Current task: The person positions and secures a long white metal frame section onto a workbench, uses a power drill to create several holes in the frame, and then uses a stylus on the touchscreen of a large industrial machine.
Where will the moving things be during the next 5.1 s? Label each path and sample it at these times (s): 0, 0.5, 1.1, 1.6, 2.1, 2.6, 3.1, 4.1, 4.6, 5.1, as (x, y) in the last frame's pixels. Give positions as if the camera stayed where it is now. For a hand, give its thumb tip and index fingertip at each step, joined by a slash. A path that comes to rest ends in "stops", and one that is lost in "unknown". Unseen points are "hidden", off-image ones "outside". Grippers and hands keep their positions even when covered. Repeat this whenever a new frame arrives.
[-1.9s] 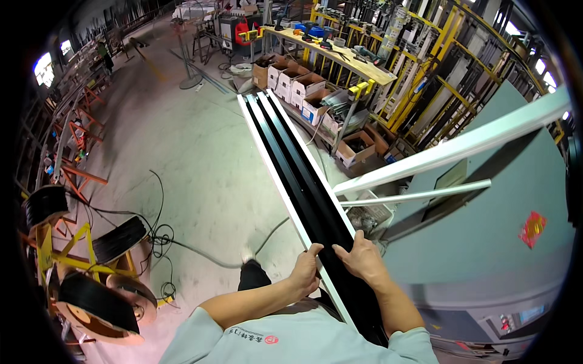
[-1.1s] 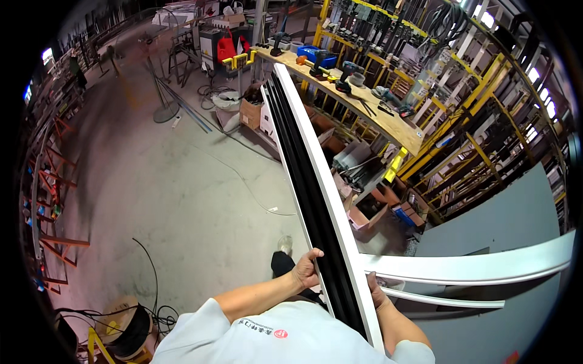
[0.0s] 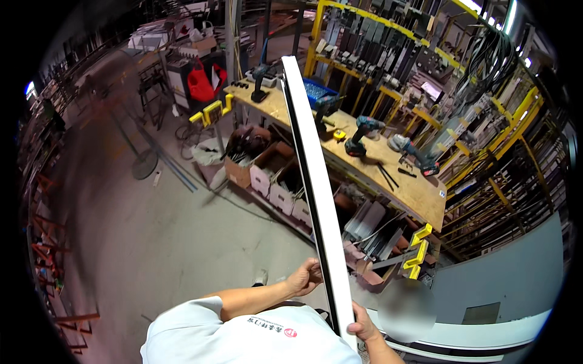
long white and black metal frame section: (324, 223) (303, 211) (289, 185) (309, 126) (289, 136) (258, 185) (290, 196) (337, 184) stops
dark teal cordless drill: (325, 113) (325, 113) (325, 113) (325, 113) (325, 113) (325, 113) (325, 113) (321, 116) (332, 111) (346, 108)
left hand: (315, 260)/(328, 264) (298, 236)/(317, 235) (276, 182)/(287, 176) (295, 130)/(300, 119) (270, 131)/(280, 122) (246, 180)/(256, 180) (259, 178)/(269, 182) (318, 132)/(315, 123) (328, 130)/(326, 123) (341, 127)/(337, 124)
right hand: (350, 327)/(340, 297) (335, 284)/(358, 262) (295, 222)/(334, 189) (295, 176)/(341, 145) (289, 183)/(339, 143) (273, 225)/(296, 187) (329, 221)/(323, 201) (385, 204)/(372, 194) (378, 198)/(362, 189) (380, 201)/(365, 190)

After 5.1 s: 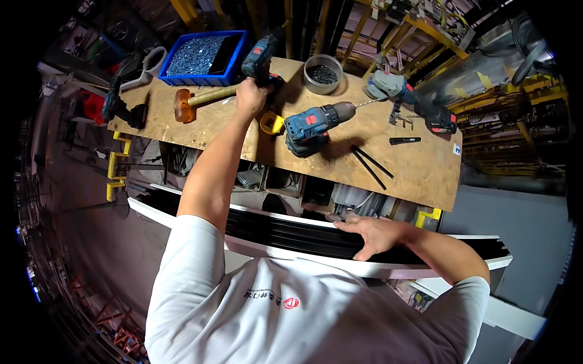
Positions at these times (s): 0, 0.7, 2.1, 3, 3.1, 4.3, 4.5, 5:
long white and black metal frame section: (296, 238) (318, 236) (329, 230) (303, 222) (304, 222) (287, 174) (291, 174) (288, 152)
blue cordless drill with long bit: (312, 126) (299, 126) (332, 94) stops
pair of thin black rods: (372, 166) (372, 166) (373, 170) (372, 133) stops
left hand: (271, 87)/(263, 81) (269, 106)/(275, 106) (357, 165)/(360, 157) (341, 224)/(345, 197) (326, 232)/(332, 201) (269, 179)/(272, 165) (269, 180)/(272, 166) (283, 163)/(283, 153)
right hand: (358, 260)/(338, 221) (360, 258)/(340, 221) (368, 247)/(346, 212) (372, 240)/(349, 208) (372, 238)/(350, 206) (359, 191)/(336, 168) (359, 191)/(339, 169) (352, 192)/(349, 163)

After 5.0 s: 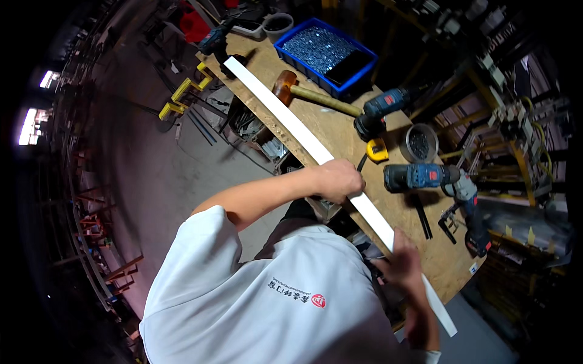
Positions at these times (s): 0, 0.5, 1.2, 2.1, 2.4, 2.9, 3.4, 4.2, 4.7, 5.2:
long white and black metal frame section: (353, 193) (320, 151) (311, 139) (311, 143) (367, 206) (391, 233) (345, 185) (314, 151) (313, 153) (331, 151)
dark blue cordless drill with thin bit: (220, 45) (220, 45) (220, 45) (220, 45) (220, 45) (220, 45) (220, 45) (250, 29) (260, 26) (255, 27)
left hand: (344, 198)/(348, 191) (230, 75)/(228, 71) (233, 72)/(234, 70) (234, 71)/(236, 67) (218, 75)/(219, 66) (216, 59)/(216, 53) (209, 77)/(207, 75) (247, 35)/(251, 26) (253, 30)/(262, 13) (232, 92)/(236, 94)
right hand: (379, 256)/(393, 233) (388, 251)/(400, 236) (394, 258)/(407, 245) (389, 258)/(403, 245) (383, 245)/(404, 232) (442, 324)/(442, 326) (425, 264)/(435, 252) (358, 222)/(374, 199) (358, 219)/(372, 199) (364, 233)/(374, 209)

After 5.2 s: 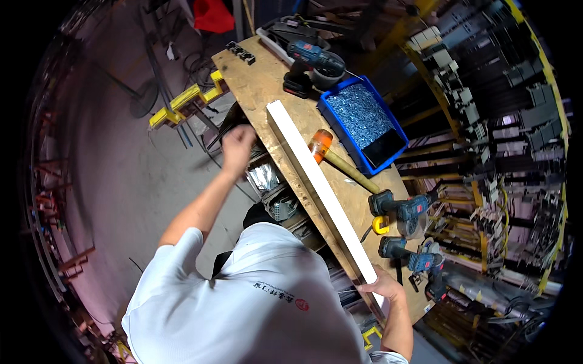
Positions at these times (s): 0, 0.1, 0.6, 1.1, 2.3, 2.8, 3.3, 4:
long white and black metal frame section: (335, 211) (335, 206) (348, 208) (321, 186) (311, 187) (303, 184) (300, 188) (315, 227)
left hand: (255, 131)/(257, 134) (268, 163)/(272, 164) (284, 161)/(286, 167) (235, 97)/(236, 92) (235, 94)/(237, 88) (231, 98)/(238, 93) (232, 90)/(235, 86) (224, 82)/(226, 75)
right hand: (359, 289)/(365, 267) (363, 288)/(366, 265) (373, 283)/(367, 269) (366, 278)/(359, 263) (348, 267)/(344, 251) (340, 265)/(336, 241) (336, 261)/(336, 236) (326, 249)/(327, 237)

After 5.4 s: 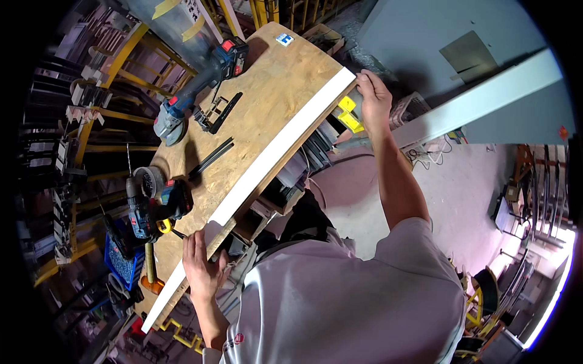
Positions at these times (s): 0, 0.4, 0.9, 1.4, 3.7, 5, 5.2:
long white and black metal frame section: (244, 189) (256, 173) (256, 175) (258, 174) (195, 230) (171, 281) (159, 309)
clear protective film strip: hidden hidden (256, 176) (258, 175) outside outside outside
left hand: (220, 253)/(201, 232) (235, 219)/(219, 204) (235, 221)/(223, 203) (238, 218)/(225, 203) outside outside outside
right hand: (361, 77)/(360, 73) (347, 75)/(342, 65) (340, 78)/(336, 78) (340, 78)/(341, 75) (257, 181)/(234, 165) (189, 285)/(164, 278) (179, 315)/(146, 307)

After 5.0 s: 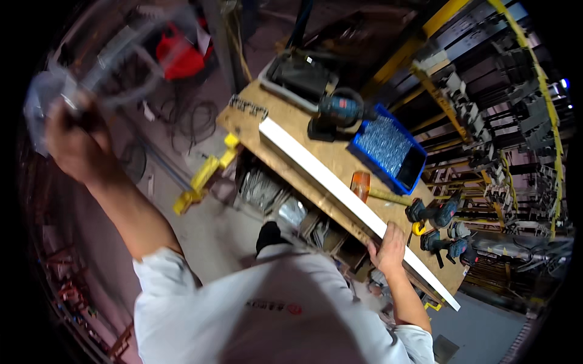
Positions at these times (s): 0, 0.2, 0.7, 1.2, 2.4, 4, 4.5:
long white and black metal frame section: (364, 214) (366, 215) (377, 194) (377, 194) (377, 194) (444, 293) (444, 293)
clear protective film strip: (77, 86) (161, 155) (364, 271) (364, 353) (428, 350) hidden hidden
left hand: (67, 107)/(73, 100) (181, 233)/(174, 223) (342, 304)/(356, 295) (367, 340)/(363, 341) (438, 342)/(430, 354) (433, 290)/(444, 280) (429, 290)/(438, 282)
right hand: (372, 245)/(390, 224) (358, 245)/(393, 214) (379, 275)/(369, 259) (379, 362)/(382, 351) (426, 350)/(435, 352) (452, 309)/(454, 309) (450, 303)/(452, 307)

